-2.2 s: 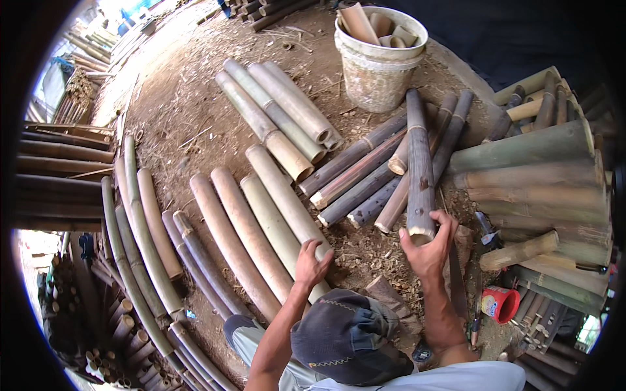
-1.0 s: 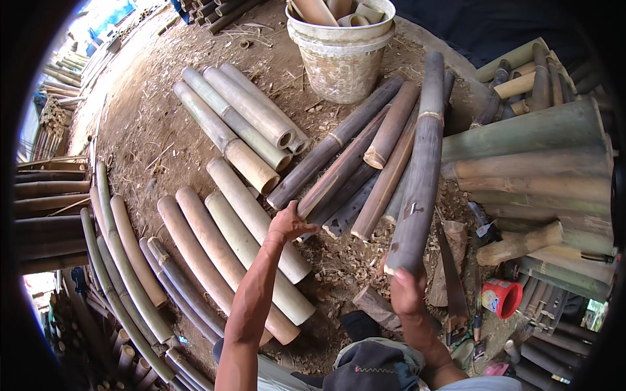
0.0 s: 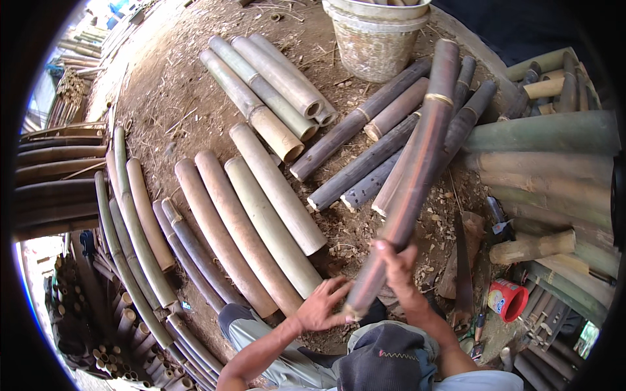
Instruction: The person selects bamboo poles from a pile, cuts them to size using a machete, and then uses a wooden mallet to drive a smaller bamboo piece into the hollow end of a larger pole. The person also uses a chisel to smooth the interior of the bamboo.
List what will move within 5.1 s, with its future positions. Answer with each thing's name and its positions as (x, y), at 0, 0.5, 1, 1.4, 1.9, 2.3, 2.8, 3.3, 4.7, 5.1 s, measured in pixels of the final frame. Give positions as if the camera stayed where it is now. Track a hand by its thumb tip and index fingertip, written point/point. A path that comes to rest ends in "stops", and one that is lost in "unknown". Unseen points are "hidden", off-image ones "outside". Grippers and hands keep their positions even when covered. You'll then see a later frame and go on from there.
dark bamboo pole with reddish stripe: (416, 186) (472, 187) (439, 167) (412, 130) stops
dark gray bamboo pole with pale node: (367, 162) (344, 187) (354, 179) (302, 249) (218, 310) (191, 298) (217, 251) (214, 234) (230, 240) (230, 240)
blue-black speckled bamboo pole: (372, 183) (372, 183) (372, 183) (372, 183) (383, 196) (422, 286) (346, 268) (226, 220) (257, 225) (257, 225)
left hand: (353, 316)/(349, 280) (330, 213)/(324, 191) (286, 269)/(280, 249) (255, 349)/(241, 322) outside/(243, 382) (241, 356)/(246, 341) (271, 309)/(279, 304) (264, 295)/(265, 286) (358, 364)/(351, 358) (393, 389)/(383, 390)
right hand: (378, 246)/(392, 221) (439, 254)/(456, 231) (433, 165)/(458, 157) (409, 177)/(423, 170) (371, 196)/(373, 195) (409, 319)/(407, 313) (385, 347)/(408, 319) (273, 286)/(282, 263) (395, 329)/(405, 309) (437, 344)/(447, 329)

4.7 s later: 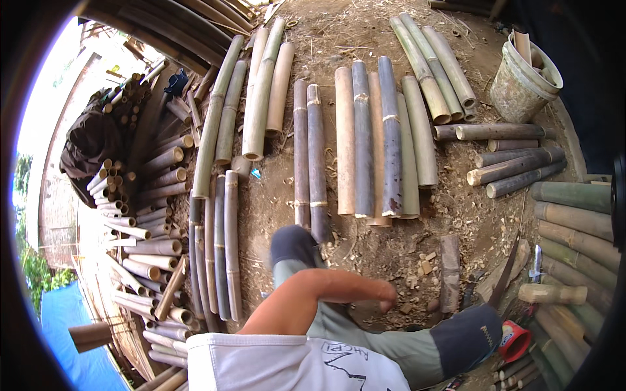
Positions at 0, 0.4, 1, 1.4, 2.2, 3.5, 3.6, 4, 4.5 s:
pale green bamboo tube: (408, 156) (408, 156) (408, 156) (408, 156) (408, 156) (420, 247) (415, 245) (407, 271) (407, 278)
pale beige bamboo tube: (421, 132) (421, 132) (421, 132) (421, 132) (421, 132) (445, 246) (442, 253) (436, 269) (430, 281)
rough brown wooden block: (450, 274) (450, 274) (450, 274) (429, 269) (440, 262) (379, 269) stops
left hand: (374, 322)/(371, 314) (375, 374)/(362, 370) (379, 356)/(370, 350) (357, 317)/(348, 312) (348, 249)/(348, 250) (382, 289)/(409, 285) (405, 291)/(397, 283) (382, 308)/(399, 303) (396, 325)/(398, 311)
right hand: (425, 306)/(440, 295) (434, 353)/(447, 347) (448, 308)/(471, 291) (420, 294)/(442, 274) (445, 286)/(459, 261) (450, 290)/(432, 284) (445, 297)/(427, 289) (431, 311)/(420, 302) (423, 322)/(421, 309)

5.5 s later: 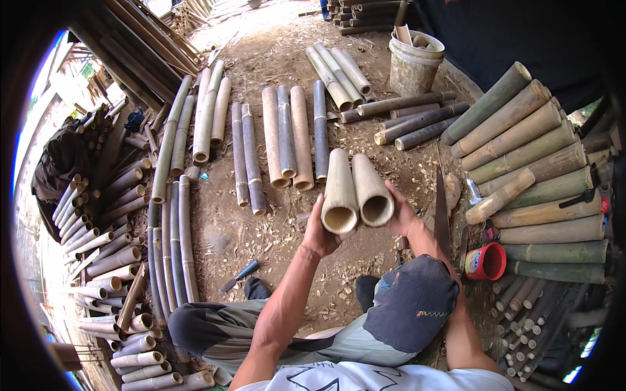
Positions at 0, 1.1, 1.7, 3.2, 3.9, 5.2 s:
pale green bamboo tube: (339, 190) (340, 218) (320, 194) (265, 216) (281, 199) (254, 141)
pale beige bamboo tube: (371, 189) (370, 216) (351, 196) (284, 204) (298, 182) (340, 231)
left hand: (320, 195)/(349, 196) (339, 253)/(343, 255) (321, 251)/(334, 243) (276, 253)/(287, 250) (292, 244)/(306, 239) (350, 263)/(339, 194)
right hand: (388, 181)/(365, 190) (372, 247)/(365, 248) (361, 237)/(354, 228) (312, 246)/(310, 228) (322, 229)/(321, 212) (340, 278)/(334, 247)

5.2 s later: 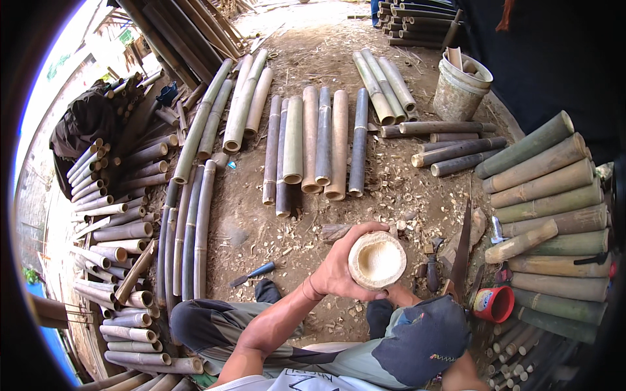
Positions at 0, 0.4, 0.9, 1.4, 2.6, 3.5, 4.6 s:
pale beige bamboo tube: (378, 261) (386, 254) (379, 223) (382, 222) (365, 259) (389, 270) (363, 276)
rough brown wooden block: (340, 233) (340, 233) (340, 233) (340, 233) (340, 233) (356, 225) (345, 226)
left hand: (382, 296)/(383, 224) (392, 299)/(394, 219) (367, 277)/(382, 275) (365, 212)/(398, 223) (365, 305)/(364, 295) (344, 248)/(341, 220) (360, 250)/(348, 251)
right hand: (358, 297)/(358, 265) (365, 296)/(363, 262) (381, 243)/(373, 234) (404, 207)/(377, 209) (412, 323)/(415, 317) (378, 341)/(397, 318) (361, 343)/(376, 328)

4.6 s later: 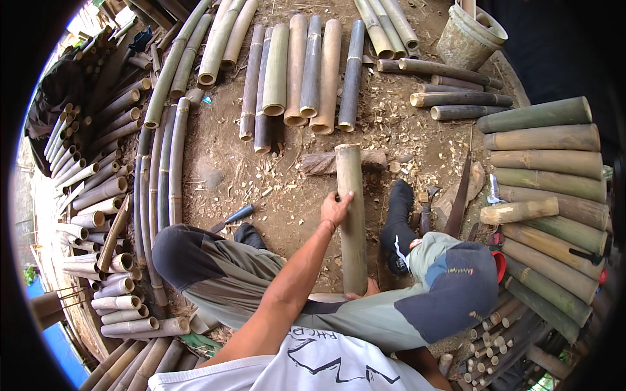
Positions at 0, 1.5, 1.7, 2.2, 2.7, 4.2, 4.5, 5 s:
pale beige bamboo tube: (351, 220) (349, 181) (351, 174) (350, 155) (350, 152) (365, 167) (365, 174) (358, 166)
machete with wooden handle: (472, 235) (472, 235) (487, 243) (439, 121) (390, 122) (523, 270) (487, 284) (455, 206)
left hand: (349, 191)/(335, 191) (363, 188)/(348, 179) (363, 192)/(347, 182) (351, 161)/(326, 170) (351, 158)/(329, 168) (353, 156)/(349, 151) (355, 156)/(346, 151) (356, 188)/(342, 182)
right hand: (347, 295)/(363, 278) (455, 282)/(464, 280) (466, 277)/(468, 278) (458, 173)/(454, 171) (428, 154)/(437, 161) (513, 314)/(514, 300) (477, 310)/(484, 301) (424, 248)/(451, 237)

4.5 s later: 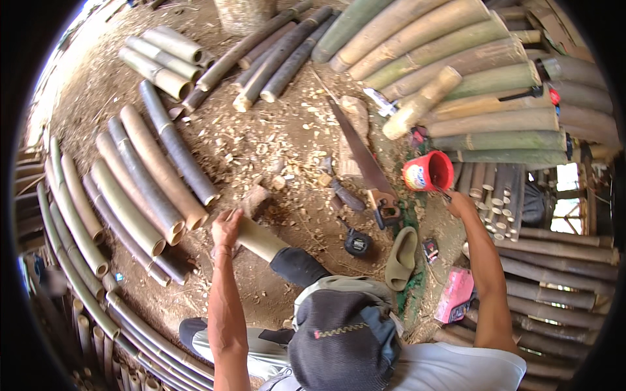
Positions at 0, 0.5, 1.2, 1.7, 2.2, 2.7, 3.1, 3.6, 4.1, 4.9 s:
dark gray bamboo pole with pale node: (143, 174) (143, 174) (143, 174) (143, 174) (143, 174) (139, 180) (146, 203) (147, 233) (156, 278) (156, 275)
blue-black speckled bamboo pole: (176, 143) (176, 143) (176, 143) (176, 143) (176, 143) (176, 143) (171, 157) (174, 186) (161, 247) (162, 243)
pale beige bamboo tube: (258, 239) (245, 240) (235, 238) (235, 237) (239, 250) (230, 255) stops
machete with wooden handle: (442, 194) (347, 190) (255, 236) stops
pale wooden mallet: (423, 103) (423, 103) (419, 106) (306, 155) (277, 178) stops
left hand: (240, 211)/(231, 210) (267, 235)/(254, 236) (271, 235)/(253, 231) (272, 233)/(256, 229) (268, 231)/(257, 239) (174, 222)/(182, 226) (181, 248)/(198, 236) (235, 289)/(224, 280) (221, 300)/(213, 294) (208, 307)/(213, 286)
right hand: (453, 207)/(452, 193) (362, 222)/(375, 194) (429, 100)/(422, 89) (321, 167)/(333, 150) (353, 206)/(357, 188) (245, 196)/(246, 170) (205, 195)/(199, 193) (230, 256)/(224, 236) (206, 291)/(197, 266) (204, 262)/(209, 274)

